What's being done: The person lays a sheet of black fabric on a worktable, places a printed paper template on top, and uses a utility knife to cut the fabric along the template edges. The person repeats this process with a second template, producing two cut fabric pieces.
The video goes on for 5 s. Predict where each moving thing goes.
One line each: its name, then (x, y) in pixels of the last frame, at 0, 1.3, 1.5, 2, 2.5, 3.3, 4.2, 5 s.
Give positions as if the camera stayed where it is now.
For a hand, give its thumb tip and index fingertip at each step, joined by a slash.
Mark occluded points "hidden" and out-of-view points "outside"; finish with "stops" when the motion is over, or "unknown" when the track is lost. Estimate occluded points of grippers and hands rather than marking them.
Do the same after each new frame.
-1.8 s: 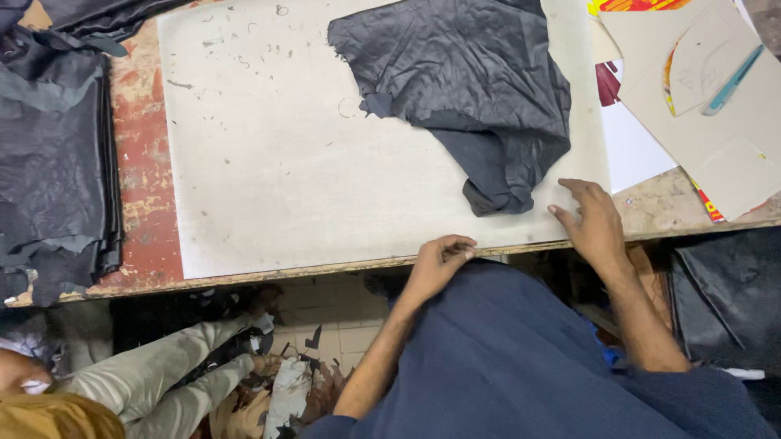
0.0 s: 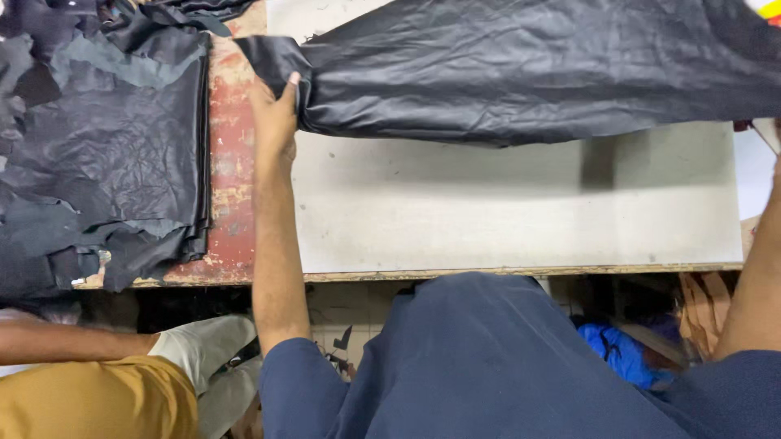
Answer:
irregular black leather piece with a long narrow tail: (537, 73) (466, 152) (463, 147) (488, 139) (488, 139) (513, 166) (441, 162) (441, 162)
left hand: (302, 61)/(287, 45) (301, 184)/(298, 188) (293, 180)/(286, 183) (443, 193)/(436, 154) (577, 223)/(562, 172) (470, 108)/(432, 81) (419, 165)/(372, 161) (391, 169)/(338, 180)

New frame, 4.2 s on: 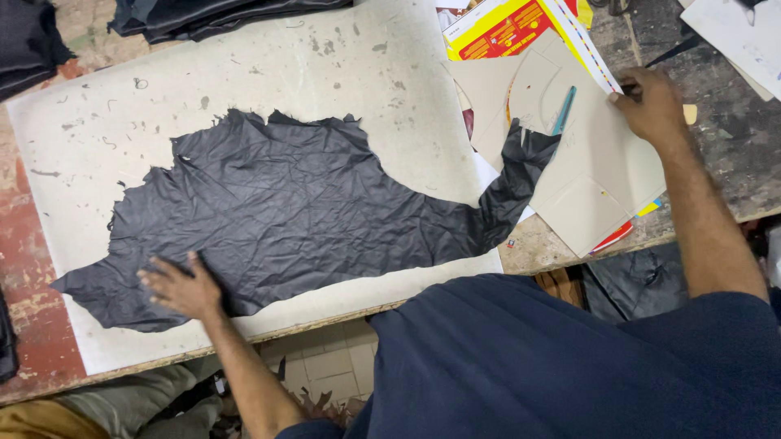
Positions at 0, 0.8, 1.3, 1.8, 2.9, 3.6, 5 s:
long card template with a curved notch, yellow printed on one side: (519, 30) outside (454, 91) (319, 173) (235, 232) (206, 266) (198, 315)
left hand: (194, 242)/(144, 248) (143, 262)/(93, 284) (138, 267)/(89, 286) (171, 311)/(125, 309) (179, 267)/(178, 257) (138, 275)/(97, 268) (342, 378)/(359, 367)
right hand: (613, 97)/(619, 79) (650, 30)/outside unknown

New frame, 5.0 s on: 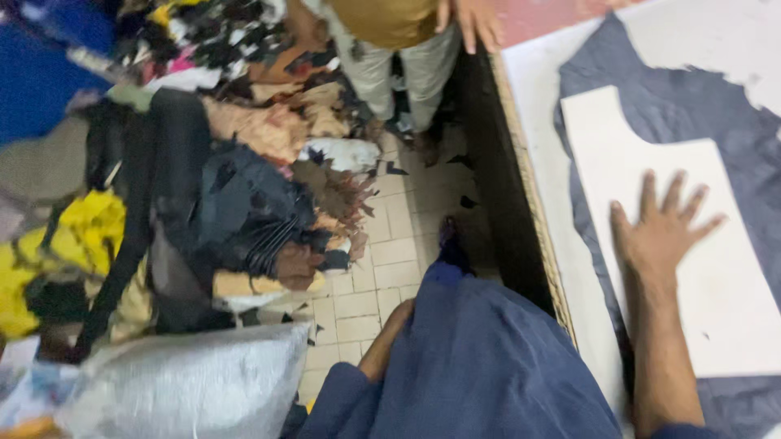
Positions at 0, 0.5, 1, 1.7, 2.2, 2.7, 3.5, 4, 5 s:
long card template with a curved notch, yellow printed on one side: (677, 250) (677, 250) (677, 250) (677, 250) (677, 250) (677, 250) (677, 250) (677, 250) (707, 230)
left hand: (442, 293)/(445, 305) (394, 280)/(385, 268) (415, 334)/(405, 328) (168, 287)/(214, 262) (212, 246)/(198, 272) (414, 321)/(400, 311) (494, 235)/(495, 223) (588, 183)/(609, 155) (567, 122)/(585, 102)

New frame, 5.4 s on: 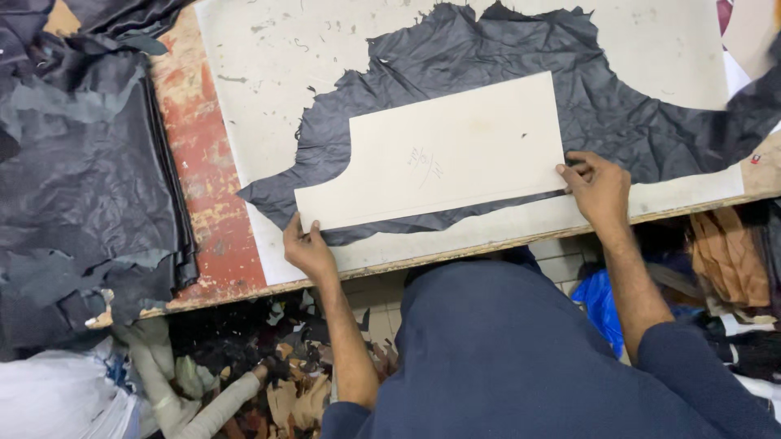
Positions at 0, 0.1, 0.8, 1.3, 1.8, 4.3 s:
long card template with a curved notch, yellow printed on one side: (445, 152) (443, 153) outside outside outside hidden
broad card template, beige with a yellow printed side: (757, 37) (757, 37) (757, 37) (757, 37) outside hidden
left hand: (315, 223)/(297, 214) (315, 218)/(295, 209) (436, 115)/(377, 113) (595, 152)/(584, 101) (313, 186)/(263, 200) (294, 210)/(287, 223)
right hand: (561, 170)/(568, 158) (551, 158)/(551, 157) outside outside outside (646, 114)/(681, 52)

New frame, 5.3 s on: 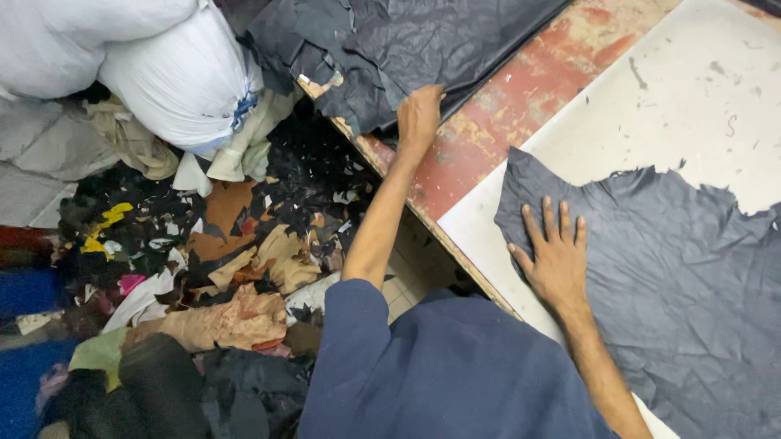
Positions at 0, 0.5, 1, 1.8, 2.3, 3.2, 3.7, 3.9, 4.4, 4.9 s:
irregular black leather piece with a long narrow tail: (683, 287) (683, 287) (683, 287) (683, 287) (683, 287) (752, 384) outside outside (749, 369) (755, 391)
folded black leather piece with grey edges: (433, 49) (531, 179) (648, 234) (609, 237) (614, 252) (767, 108) stops
left hand: (442, 89)/(443, 78) (583, 282)/(591, 277) (605, 114)/(605, 97) (582, 126)/(578, 97) (594, 185)/(615, 179) (588, 249)/(583, 231) (690, 274)/(704, 293) (708, 292)/(718, 286) (591, 231)/(599, 178) (533, 261)/(531, 213)
right hand: (509, 246)/(525, 205) (609, 245)/(592, 206) unknown

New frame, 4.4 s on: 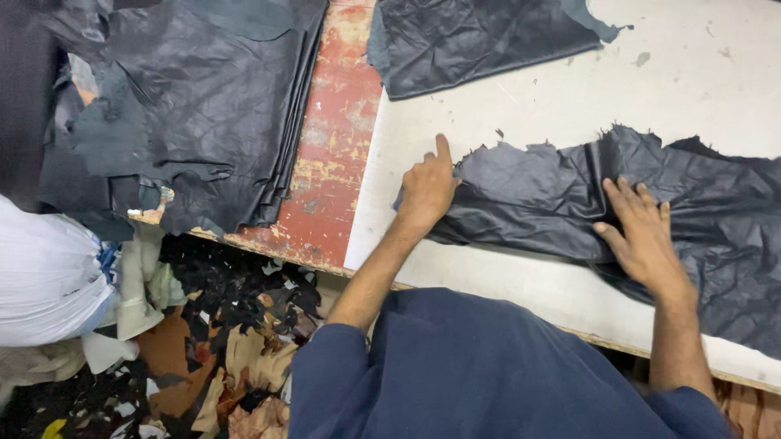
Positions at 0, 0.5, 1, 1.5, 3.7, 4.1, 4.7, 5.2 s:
irregular black leather piece with a long narrow tail: (635, 213) (656, 224) (665, 241) (730, 234) (686, 240) stops
left hand: (463, 184)/(440, 139) (435, 241)/(410, 199) (425, 197)/(415, 160) (518, 62)/(464, 6) (433, 186)/(403, 154) (484, 195)/(441, 166) (688, 290)/(697, 236) (531, 234)/(478, 205)
right hand: (593, 225)/(611, 178) (622, 276)/(658, 250) outside unknown

